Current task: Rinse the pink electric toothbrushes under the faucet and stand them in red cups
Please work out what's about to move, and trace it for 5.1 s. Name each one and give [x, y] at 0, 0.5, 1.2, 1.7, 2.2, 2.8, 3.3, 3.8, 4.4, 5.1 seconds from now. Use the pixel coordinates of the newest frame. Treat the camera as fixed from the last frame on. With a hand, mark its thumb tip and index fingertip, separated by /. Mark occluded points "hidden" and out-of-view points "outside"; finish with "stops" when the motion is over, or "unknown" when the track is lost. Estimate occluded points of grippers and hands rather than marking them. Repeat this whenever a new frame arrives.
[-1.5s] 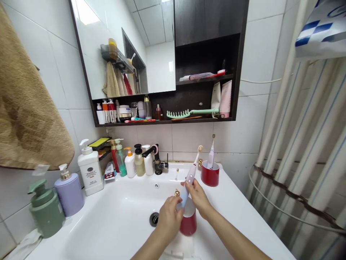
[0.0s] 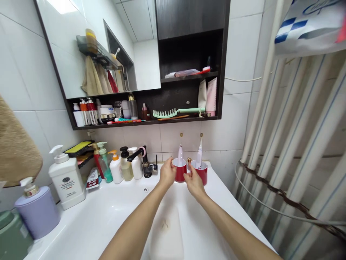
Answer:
pink electric toothbrush handle with cartoon print: [200, 157] [200, 157] [198, 157] [196, 184] [168, 196] [169, 208] [168, 225] [167, 224] [166, 227] [166, 228]
red cup with gold ornament: [201, 173] [201, 173] [196, 175] [190, 205] [173, 229] [171, 222] stops
toothbrush head: [201, 139] [201, 139] [200, 140] [201, 155] [169, 171] [148, 168] [153, 181] [149, 184] [149, 185] [147, 186]
left hand: [175, 168]/[174, 158] [168, 162]/[167, 153] [153, 195]/[161, 215] [166, 206]/[167, 207] [170, 200]/[164, 188] [164, 190]/[163, 189] [159, 189]/[160, 189] [158, 190]/[157, 192] [156, 191]/[155, 192] [155, 191]/[154, 193]
right hand: [185, 172]/[188, 162] [183, 162]/[180, 150] [195, 171]/[197, 168] [192, 205]/[191, 202] [174, 230]/[172, 227] [172, 219]/[173, 201] [167, 222]/[168, 234] [167, 224]/[169, 235] [167, 225]/[168, 236] [167, 226]/[168, 238]

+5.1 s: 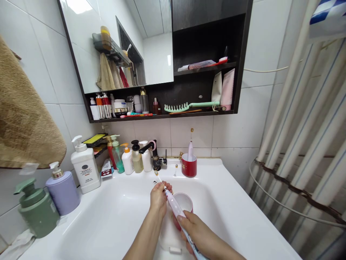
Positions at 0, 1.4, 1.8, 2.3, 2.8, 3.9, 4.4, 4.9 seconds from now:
pink electric toothbrush handle with cartoon print: [179, 215] [185, 199] [178, 216] [180, 215] [181, 215] [184, 213] [183, 211] [185, 218]
toothbrush head: [158, 177] [171, 169] stops
toothbrush head: [176, 170] [175, 171] [155, 177] [158, 173] [162, 175] [164, 173] stops
left hand: [166, 182]/[165, 183] [174, 175]/[176, 177] [162, 178]/[162, 182] [166, 178]/[166, 183] [168, 179]/[171, 186] [170, 179]/[172, 184] stops
right hand: [179, 214]/[181, 225] [184, 212]/[182, 212] [177, 217]/[180, 227] [176, 214]/[179, 224] [178, 212]/[181, 223] [179, 210]/[182, 222] [180, 210]/[181, 219] [181, 207]/[181, 220]

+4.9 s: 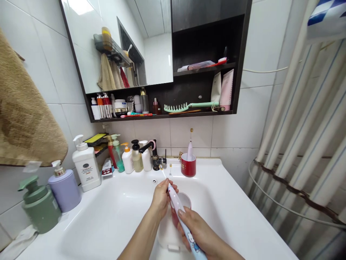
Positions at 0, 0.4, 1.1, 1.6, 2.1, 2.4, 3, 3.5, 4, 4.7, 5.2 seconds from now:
pink electric toothbrush handle: [190, 151] [190, 151] [190, 151] [190, 151] [190, 151] [191, 153] [184, 185] [190, 179] [183, 213] [179, 212] [180, 213]
pink electric toothbrush handle with cartoon print: [182, 217] [182, 184] [188, 185] [216, 160] [213, 156] stops
red cup with gold ornament: [188, 165] [188, 165] [188, 165] [188, 165] [188, 165] [192, 167] [184, 210] [184, 214] [181, 214] stops
red cup with gold ornament: [182, 209] [182, 220] [194, 217] [216, 182] [212, 171] stops
toothbrush head: [191, 134] [191, 134] [191, 134] [191, 134] [191, 134] [192, 135] [185, 160] [201, 144] [167, 178] [158, 178] [158, 177]
toothbrush head: [163, 171] [179, 149] [187, 160] [219, 140] [216, 138] stops
left hand: [171, 180]/[173, 184] [175, 210]/[179, 205] [188, 217]/[192, 215] [211, 179]/[213, 180] [203, 165]/[206, 165] [191, 168]/[190, 165] [182, 212]/[185, 208] [183, 221]/[184, 216] [173, 185]/[174, 188] [165, 184]/[165, 185] [164, 183]/[164, 184]
right hand: [179, 206]/[179, 219] [178, 180]/[178, 179] [187, 189]/[185, 189] [212, 164]/[211, 163] unknown

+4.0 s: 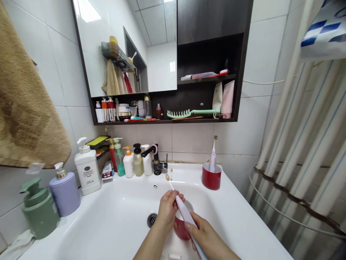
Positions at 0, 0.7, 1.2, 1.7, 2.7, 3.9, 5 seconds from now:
pink electric toothbrush handle: [187, 219] [182, 217] [183, 218] [188, 206] [190, 209] [185, 217] [186, 214]
toothbrush head: [170, 182] [161, 182] [161, 181] [176, 170] [178, 176] stops
toothbrush head: [171, 174] [171, 174] [171, 174] [171, 174] hidden [164, 179] [167, 179]
left hand: [176, 189]/[177, 192] [168, 188]/[168, 189] [167, 187]/[167, 188] [180, 177]/[179, 177] unknown
right hand: [185, 221]/[182, 224] [184, 224]/[179, 223] [186, 226]/[181, 226] [189, 217]/[184, 213] [191, 219]/[185, 211] [184, 224]/[182, 228] [185, 221]/[182, 221]

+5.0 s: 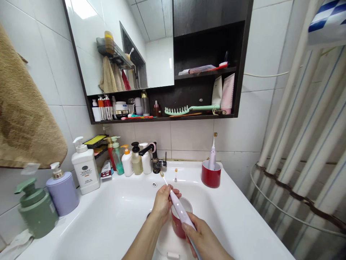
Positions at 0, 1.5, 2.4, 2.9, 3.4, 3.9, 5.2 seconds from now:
pink electric toothbrush handle: [182, 214] [184, 175] [193, 154] stops
pink electric toothbrush handle with cartoon print: [212, 158] [212, 158] [212, 158] [212, 158] [212, 158] hidden [179, 202]
red cup with gold ornament: [181, 220] [191, 203] [193, 170] stops
red cup with gold ornament: [211, 174] [211, 174] [211, 174] [211, 174] [211, 174] hidden [179, 215]
toothbrush head: [164, 178] [181, 152] [194, 137] stops
toothbrush head: [215, 139] [215, 139] [215, 139] [215, 139] [215, 139] hidden [156, 165]
left hand: [172, 185]/[173, 189] [184, 200]/[190, 198] [187, 172]/[190, 163] [196, 167]/[176, 144] [172, 162]/[185, 189] [177, 201]/[179, 215] [168, 182]/[168, 181]
right hand: [181, 221]/[178, 221] [188, 180]/[188, 178] [198, 174]/[200, 166] [194, 165]/[202, 143] [199, 167]/[200, 189] unknown

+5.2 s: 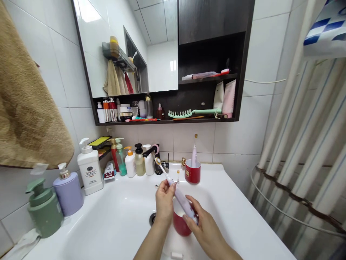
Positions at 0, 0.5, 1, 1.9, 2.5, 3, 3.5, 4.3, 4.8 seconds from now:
pink electric toothbrush handle with cartoon print: [184, 202] [183, 212] [182, 216] [184, 208] [187, 207] [181, 216] [181, 215] [184, 215] [184, 215]
toothbrush head: [178, 176] [178, 176] [178, 176] [178, 176] [181, 173] [160, 179] [160, 179] [163, 177] [165, 177]
toothbrush head: [161, 166] [162, 181] [162, 180] [172, 172] stops
left hand: [173, 182]/[173, 181] [170, 188]/[171, 190] [169, 187]/[170, 188] [172, 180]/[173, 180] [179, 179]/[180, 179] [165, 183]/[164, 186] [165, 182]/[165, 185] [171, 182]/[171, 187] [172, 182]/[172, 186]
right hand: [188, 214]/[185, 197] [186, 225]/[183, 223] [185, 226]/[181, 225] [188, 227]/[182, 218] [189, 224]/[184, 214] [185, 231]/[179, 220] [184, 226]/[179, 223] [183, 223]/[181, 223] [184, 220]/[180, 221]

